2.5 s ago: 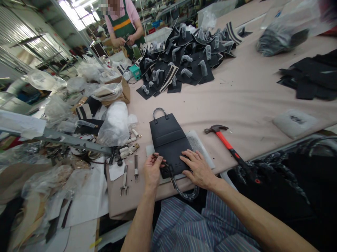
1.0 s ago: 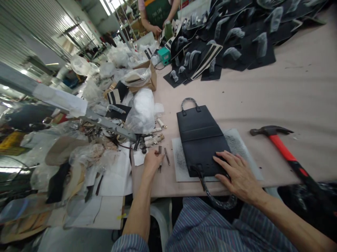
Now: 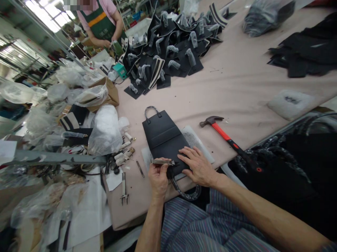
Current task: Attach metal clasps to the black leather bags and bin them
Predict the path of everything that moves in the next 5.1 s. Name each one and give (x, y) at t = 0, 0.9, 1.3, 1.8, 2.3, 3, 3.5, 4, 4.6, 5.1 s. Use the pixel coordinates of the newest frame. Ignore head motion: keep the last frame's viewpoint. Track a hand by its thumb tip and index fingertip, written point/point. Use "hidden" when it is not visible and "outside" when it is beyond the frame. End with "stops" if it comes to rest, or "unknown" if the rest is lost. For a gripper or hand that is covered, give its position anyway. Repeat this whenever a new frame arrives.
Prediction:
red and black claw hammer: (230, 141) (230, 141) (230, 141) (230, 141) (230, 141) (226, 143) (210, 158) (207, 166) (185, 143) (185, 142)
wide flat metal punch: (162, 162) (163, 163) (164, 166) (167, 165) (171, 165) (174, 163) (173, 165) (173, 164) (171, 163) (139, 167)
left hand: (167, 162)/(163, 161) (171, 163)/(169, 161) (171, 166)/(170, 163) (173, 166)/(173, 163) (175, 165)/(178, 162) (177, 167)/(179, 164) (177, 167)/(179, 166) (177, 167)/(179, 166) (176, 164)/(178, 163) (147, 165)/(147, 163)
right hand: (185, 169)/(177, 157) (185, 170)/(178, 157) (185, 169)/(178, 156) (185, 169)/(177, 157) (186, 169)/(181, 157) (218, 141)/(220, 145) (214, 175)/(223, 179) (216, 178)/(225, 182) (186, 154)/(188, 150) (185, 154)/(189, 149)

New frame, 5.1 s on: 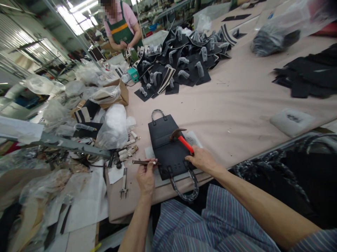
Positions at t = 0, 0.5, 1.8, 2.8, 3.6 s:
red and black claw hammer: (187, 146) (188, 147) (189, 147) (189, 146) (195, 146)
wide flat metal punch: (144, 162) (129, 167) (132, 171) stops
thin metal rod punch: (142, 167) (142, 167) (170, 162) (170, 161) (175, 167)
left hand: (151, 161)/(150, 160) (133, 171)/(130, 169) (172, 163)/(174, 163) (172, 163)/(174, 163) (176, 168)/(179, 166)
right hand: (187, 156)/(191, 153) (187, 157)/(191, 154) (187, 156)/(191, 153) (187, 156)/(191, 152) (197, 152)/(201, 159)

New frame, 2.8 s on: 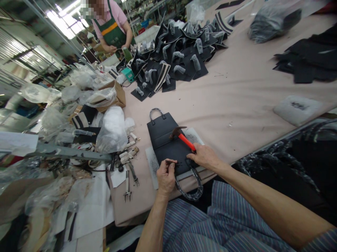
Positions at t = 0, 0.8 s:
thin metal rod punch: (171, 161) (176, 168)
left hand: (173, 163)/(175, 162) (178, 168)/(181, 166)
right hand: (188, 154)/(192, 150) (198, 150)/(202, 158)

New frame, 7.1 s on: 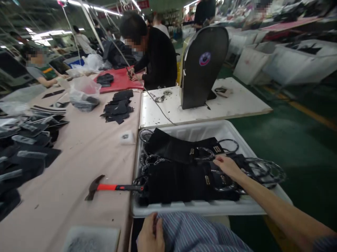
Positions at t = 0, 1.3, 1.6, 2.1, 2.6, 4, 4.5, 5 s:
black leather bag panel with handles: (176, 148) (197, 130) (184, 156) (187, 176) (183, 179) hidden hidden hidden
stack of black leather bags with clasps: (187, 183) (187, 183) (187, 183) (187, 183) (184, 188) hidden outside outside
left hand: (160, 215)/(161, 211) (164, 198)/(165, 198) (154, 199)/(154, 199) (156, 195)/(153, 188) (137, 184)/(133, 177) unknown
right hand: (214, 160)/(214, 162) (194, 104)/(202, 101) (188, 139)/(194, 137) (187, 167)/(185, 154) (192, 174)/(186, 170) unknown

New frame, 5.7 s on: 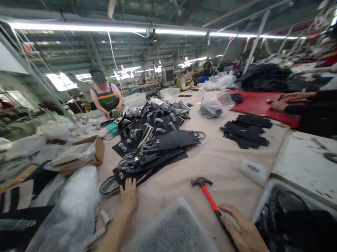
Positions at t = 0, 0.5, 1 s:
left hand: (131, 189)/(134, 179) (143, 206)/(142, 202) (157, 229)/(154, 219)

